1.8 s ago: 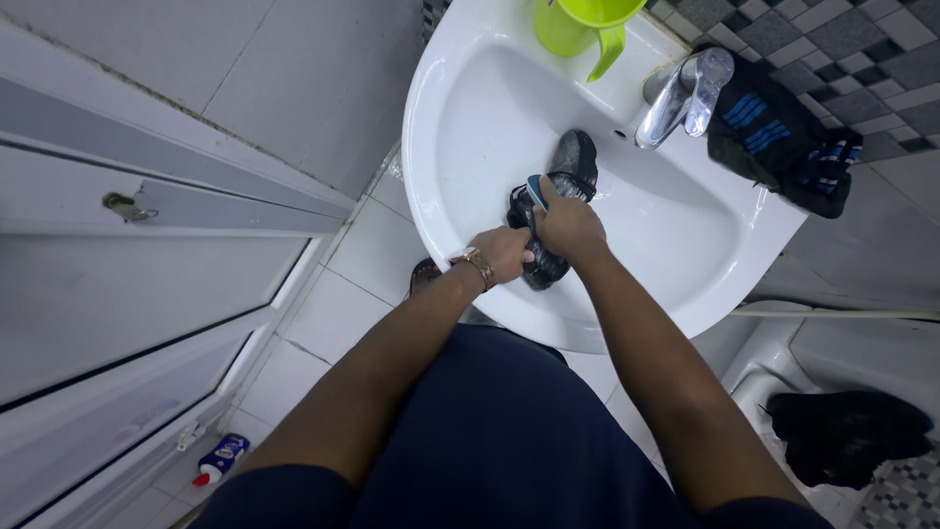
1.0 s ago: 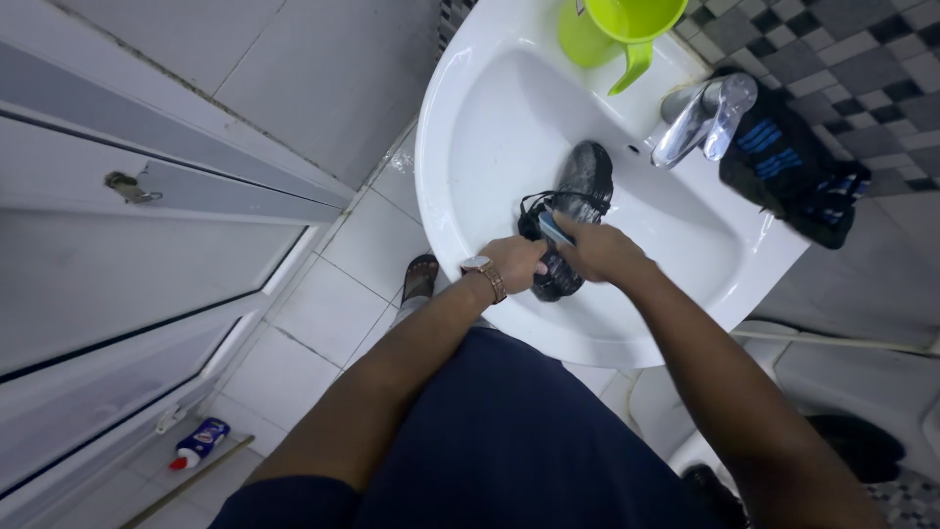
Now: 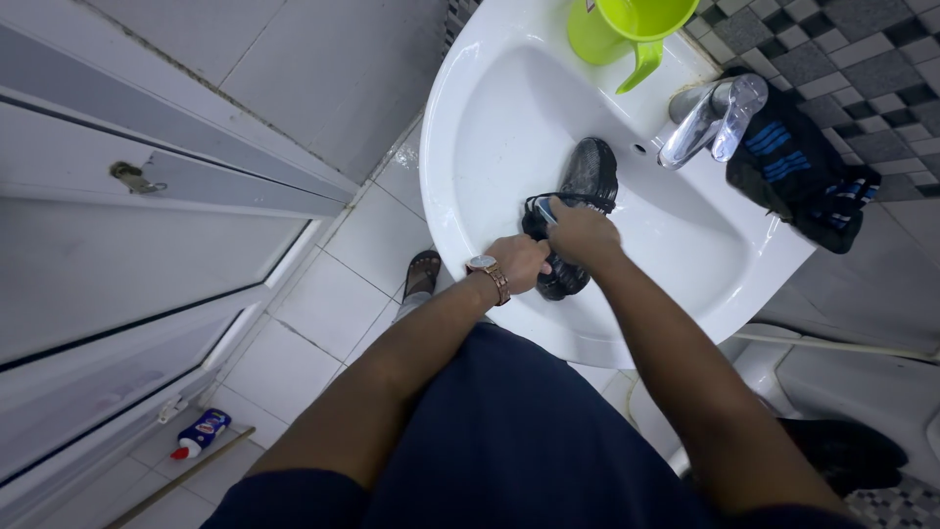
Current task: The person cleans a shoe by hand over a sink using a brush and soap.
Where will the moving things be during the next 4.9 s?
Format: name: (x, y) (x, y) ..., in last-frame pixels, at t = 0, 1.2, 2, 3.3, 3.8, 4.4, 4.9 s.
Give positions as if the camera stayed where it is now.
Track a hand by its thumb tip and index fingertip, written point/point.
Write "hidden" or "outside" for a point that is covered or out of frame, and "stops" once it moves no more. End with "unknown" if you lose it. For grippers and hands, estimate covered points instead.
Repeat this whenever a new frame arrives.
black lace-up shoe: (579, 201) (562, 220) (570, 222) (579, 250) (575, 253) (572, 245) (579, 245)
light blue scrub brush: (548, 212) (598, 258) (598, 286) (629, 313) (597, 279) (614, 265) (586, 244)
left hand: (544, 265)/(539, 257) (551, 278)/(543, 279) (556, 250)/(556, 246) (596, 235)/(564, 231) (555, 267)/(567, 242) (559, 263)/(569, 236) (559, 222)/(568, 230)
right hand: (549, 230)/(553, 209) (592, 260)/(607, 237) (599, 290)/(613, 274) (634, 320)/(638, 309) (591, 288)/(622, 271) (606, 279)/(626, 264) (573, 254)/(602, 230)

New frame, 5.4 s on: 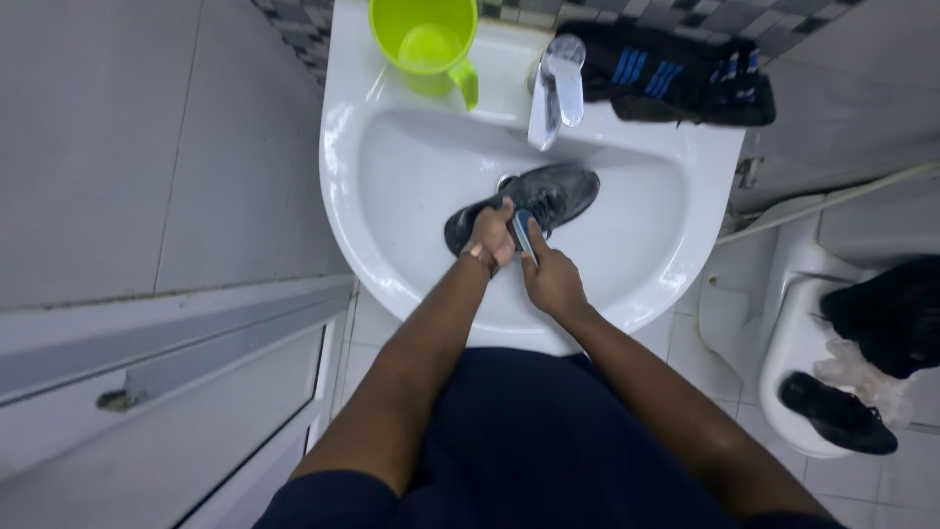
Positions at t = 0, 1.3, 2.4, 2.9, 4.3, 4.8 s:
light blue scrub brush: (524, 234) (527, 219) (571, 193) (524, 231) (527, 230) (542, 221)
right hand: (524, 259)/(535, 220) (522, 232)/(537, 198) (566, 208)/(582, 178) (520, 251)/(531, 217) (524, 252)/(535, 216) (535, 235)/(555, 205)

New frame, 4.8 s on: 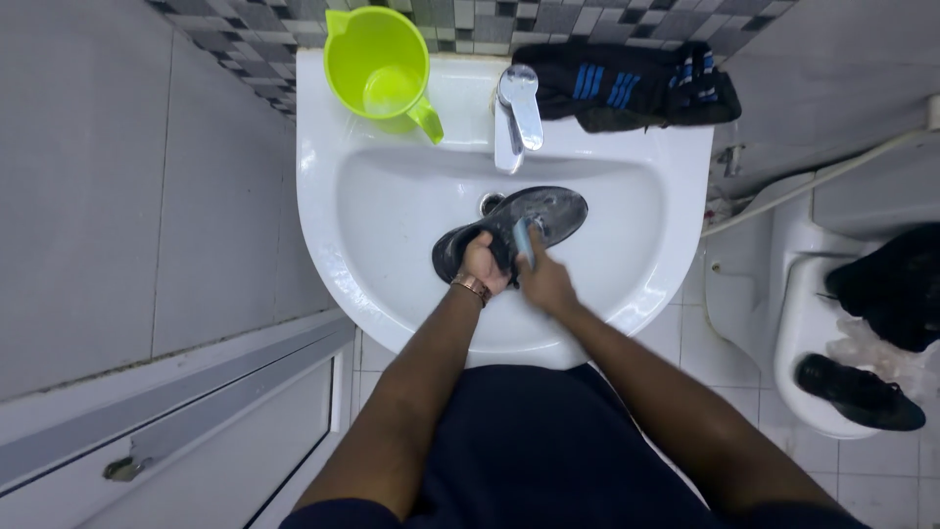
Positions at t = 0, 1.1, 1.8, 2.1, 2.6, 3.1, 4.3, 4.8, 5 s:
black lace-up shoe: (508, 226) (513, 225) (518, 225) (517, 234) (522, 255) (481, 248) (483, 241) stops
light blue scrub brush: (524, 241) (535, 224) (546, 223) (587, 232) (576, 250) (502, 275) (508, 270) (503, 271) (497, 275)
left hand: (489, 227)/(512, 221) (491, 229)/(518, 226) (493, 224)/(516, 222) (514, 267)/(498, 256) (515, 276)/(491, 273) (528, 311)/(499, 295) (507, 301)/(491, 287) (507, 299)/(486, 282) (509, 297)/(487, 280)
right hand: (519, 257)/(535, 224) (536, 242)/(545, 207) (548, 241)/(557, 208) (585, 240)/(596, 221) (580, 268)/(584, 230) (515, 299)/(508, 261) (518, 288)/(504, 250) (514, 289)/(497, 253) (510, 293)/(491, 257)

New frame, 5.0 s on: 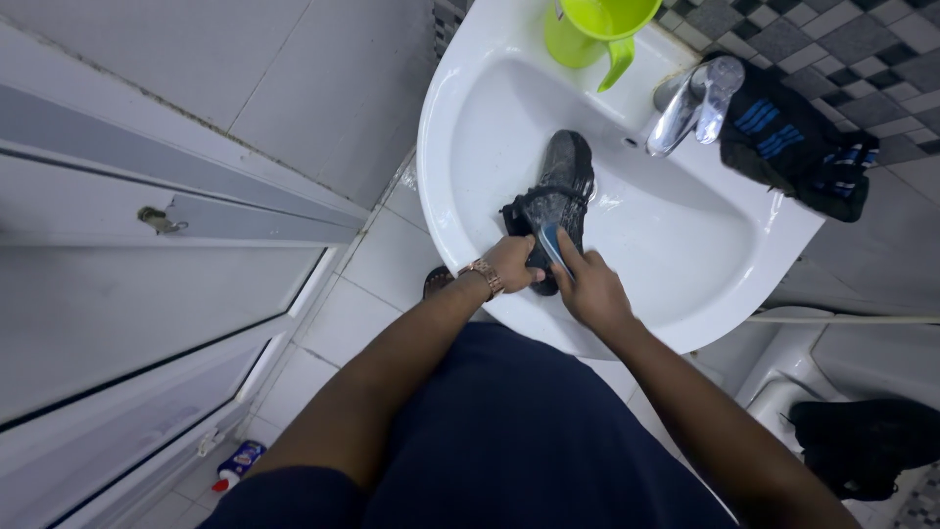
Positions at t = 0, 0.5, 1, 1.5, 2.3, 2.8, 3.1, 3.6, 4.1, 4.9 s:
black lace-up shoe: (555, 209) (557, 206) (554, 196) (552, 194) (550, 198) (551, 198) (555, 197) (554, 193) (512, 217) (445, 205)
light blue scrub brush: (554, 247) (559, 249) (541, 202) (539, 196) (560, 181) (566, 182) (560, 244) (579, 186) (613, 238) (530, 180)
left hand: (542, 275)/(532, 249) (544, 274)/(534, 244) (542, 268)/(533, 242) (541, 268)/(533, 244) (545, 270)/(535, 244) (542, 268)/(531, 242) (542, 269)/(531, 246) (541, 265)/(534, 239) (468, 267)/(466, 271) (418, 263)/(425, 256)
right hand: (555, 269)/(561, 228) (562, 275)/(568, 231) (543, 224)/(551, 182) (537, 215)/(545, 179) (561, 204)/(568, 163) (560, 206)/(571, 167) (560, 266)/(569, 223) (571, 205)/(593, 169) (606, 247)/(628, 228) (525, 197)/(547, 160)

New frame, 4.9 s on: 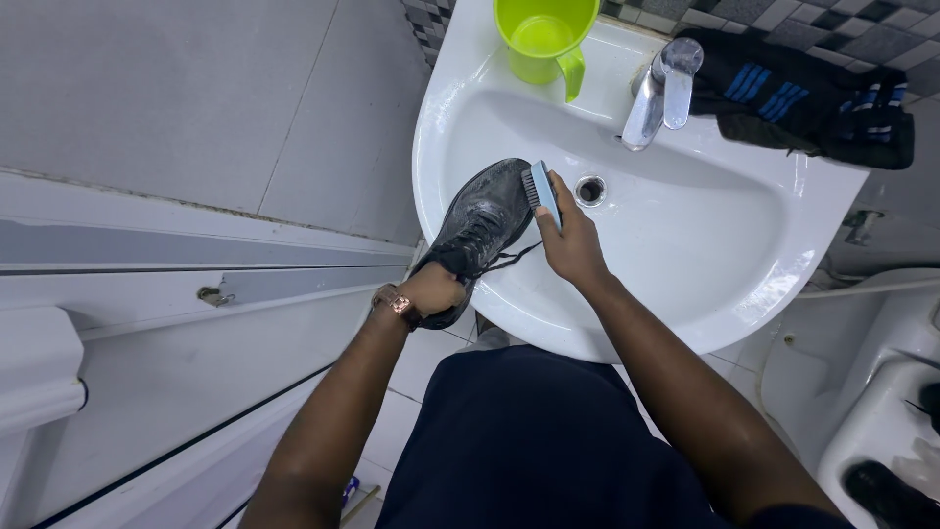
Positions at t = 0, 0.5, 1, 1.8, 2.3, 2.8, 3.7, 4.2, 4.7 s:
black lace-up shoe: (473, 235) (476, 240) (463, 224) (406, 209) (453, 235) (446, 235) (454, 247) (454, 249) (457, 258)
light blue scrub brush: (542, 194) (544, 184) (510, 173) (455, 190) (477, 184) (479, 191) (494, 214) (489, 203) (496, 206)
left hand: (460, 294)/(466, 285) (508, 220)/(516, 191) (494, 165)/(495, 152) (431, 203)/(419, 180) (471, 241)/(474, 207) (489, 273)/(484, 269) (462, 279)/(454, 228) (470, 247)/(445, 216) (480, 246)/(456, 235)
right hand: (540, 211)/(554, 172) (541, 204)/(554, 172) (513, 188)/(523, 154) (458, 213)/(466, 163) (468, 200)/(479, 169) (471, 208)/(486, 184) (493, 229)/(504, 195) (492, 215)/(501, 184) (502, 218)/(505, 191)

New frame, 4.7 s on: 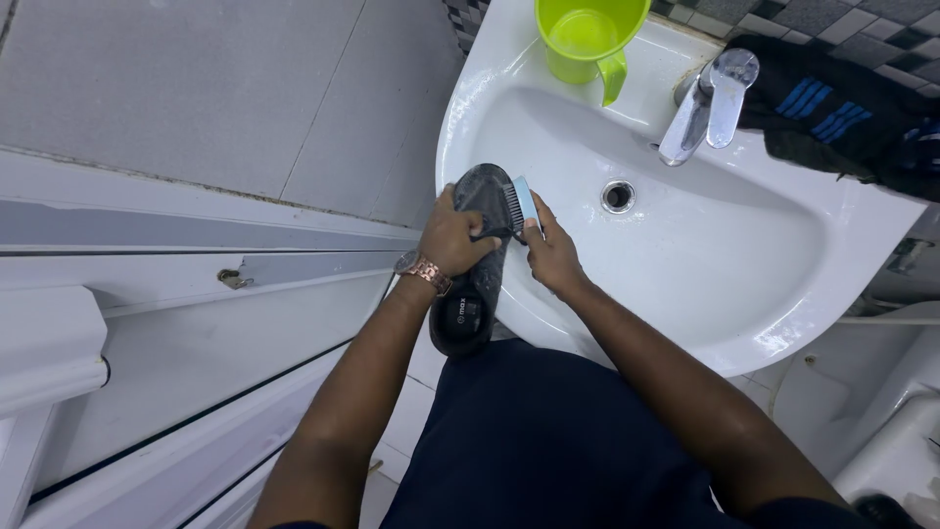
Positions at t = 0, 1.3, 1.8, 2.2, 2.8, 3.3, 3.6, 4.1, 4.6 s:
black lace-up shoe: (476, 256) (490, 242) (489, 244) (491, 241) (492, 234) (492, 236) stops
light blue scrub brush: (521, 206) (509, 221) (502, 203) (507, 148) (511, 145) (515, 176) (554, 190) (513, 242) (507, 237)
left hand: (501, 245)/(477, 232) (485, 217)/(476, 214) (490, 218)/(486, 210) (491, 214)/(476, 210) (490, 207)/(475, 204) (489, 211)/(474, 208) stops
right hand: (527, 219)/(532, 190) (513, 247)/(514, 203) (509, 238)/(507, 194) (505, 178)/(512, 138) (508, 174)/(522, 132) (518, 204)/(529, 166) (549, 204)/(578, 168) (524, 260)/(521, 216) (522, 258)/(515, 204)

